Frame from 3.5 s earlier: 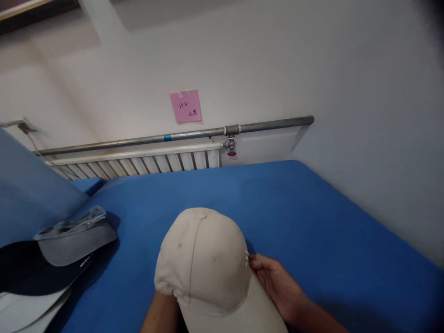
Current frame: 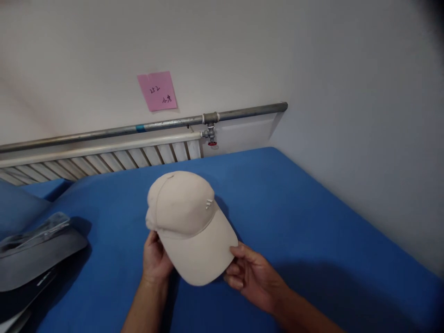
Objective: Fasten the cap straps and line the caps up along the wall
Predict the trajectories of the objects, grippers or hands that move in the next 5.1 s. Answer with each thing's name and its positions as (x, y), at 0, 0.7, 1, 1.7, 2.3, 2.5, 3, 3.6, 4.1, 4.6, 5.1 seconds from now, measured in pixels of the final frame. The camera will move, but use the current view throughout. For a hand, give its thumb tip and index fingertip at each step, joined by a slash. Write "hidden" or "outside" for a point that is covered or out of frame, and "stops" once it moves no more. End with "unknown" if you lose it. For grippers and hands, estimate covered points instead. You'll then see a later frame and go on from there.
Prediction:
beige baseball cap: (191, 227) (193, 223) (193, 224) (191, 224) (191, 225) (192, 224) (190, 225) (207, 195) (211, 204) stops
right hand: (229, 247)/(233, 248) (229, 243)/(233, 245) (227, 243)/(232, 246) (223, 248)/(226, 248) (223, 246)/(228, 248) (224, 243)/(228, 245) (223, 245)/(227, 246) (229, 225)/(235, 226) (227, 228)/(226, 233) (235, 237)/(232, 239) (234, 241)/(225, 227)

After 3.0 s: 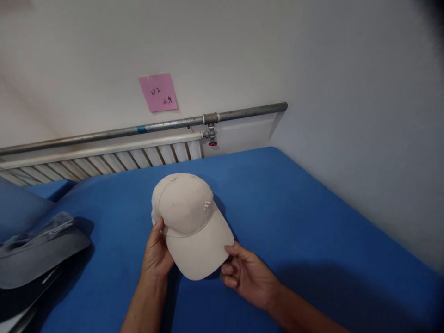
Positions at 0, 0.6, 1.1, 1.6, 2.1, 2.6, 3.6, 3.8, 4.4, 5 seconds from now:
beige baseball cap: (191, 225) (208, 196) (211, 204) stops
left hand: (165, 217)/(164, 212) (190, 224)/(191, 214) (195, 230)/(193, 223) (194, 230)/(188, 221) (208, 237)/(204, 223) (212, 237)/(209, 226) stops
right hand: (223, 245)/(228, 246) (229, 225)/(236, 226) (228, 229)/(226, 233) (236, 237)/(232, 239) (234, 241)/(225, 227) (237, 243)/(225, 226) (238, 242)/(226, 223) (239, 242)/(226, 222) (236, 243)/(225, 226) (228, 243)/(224, 231)

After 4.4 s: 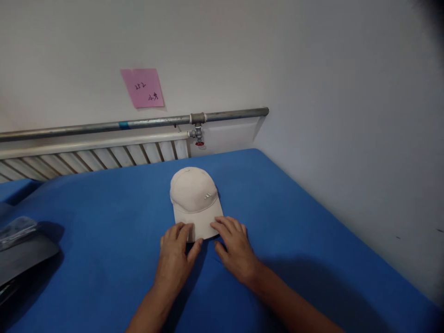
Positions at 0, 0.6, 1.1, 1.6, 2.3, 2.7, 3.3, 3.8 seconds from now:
beige baseball cap: (196, 203) (195, 202) (195, 202) (195, 203) (160, 191) (172, 197) (198, 206) (193, 215)
left hand: (197, 237)/(192, 223) (198, 237)/(192, 222) (190, 233)/(192, 233) (194, 238)/(193, 223) (146, 217)/(151, 214) (178, 228)/(173, 219) (197, 231)/(191, 223) (181, 226)/(182, 226)
right hand: (220, 239)/(210, 223) (212, 239)/(209, 228) (216, 239)/(208, 229) (219, 239)/(209, 226) (228, 230)/(219, 219) (218, 228)/(213, 223) (222, 230)/(217, 228) (220, 233)/(215, 232)

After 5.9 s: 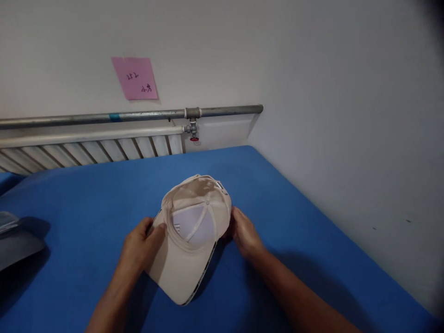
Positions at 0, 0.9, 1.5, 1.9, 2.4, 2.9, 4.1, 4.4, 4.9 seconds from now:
beige baseball cap: (189, 233) (186, 240) stops
right hand: (228, 208)/(222, 212) (211, 221)/(207, 218) (210, 222)/(206, 219) (209, 222)/(204, 217) (209, 223)/(204, 218) (208, 223)/(203, 218) (208, 223)/(204, 221) stops

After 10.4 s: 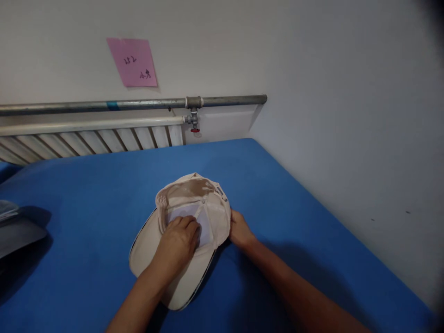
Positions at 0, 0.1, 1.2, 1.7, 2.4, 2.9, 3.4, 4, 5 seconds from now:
left hand: (196, 229)/(201, 227) (196, 230)/(200, 227) (193, 228)/(197, 229) (192, 232)/(197, 232) (191, 234)/(194, 238) (190, 235)/(195, 237) (190, 230)/(194, 236) (195, 226)/(196, 234) (193, 231)/(194, 237)

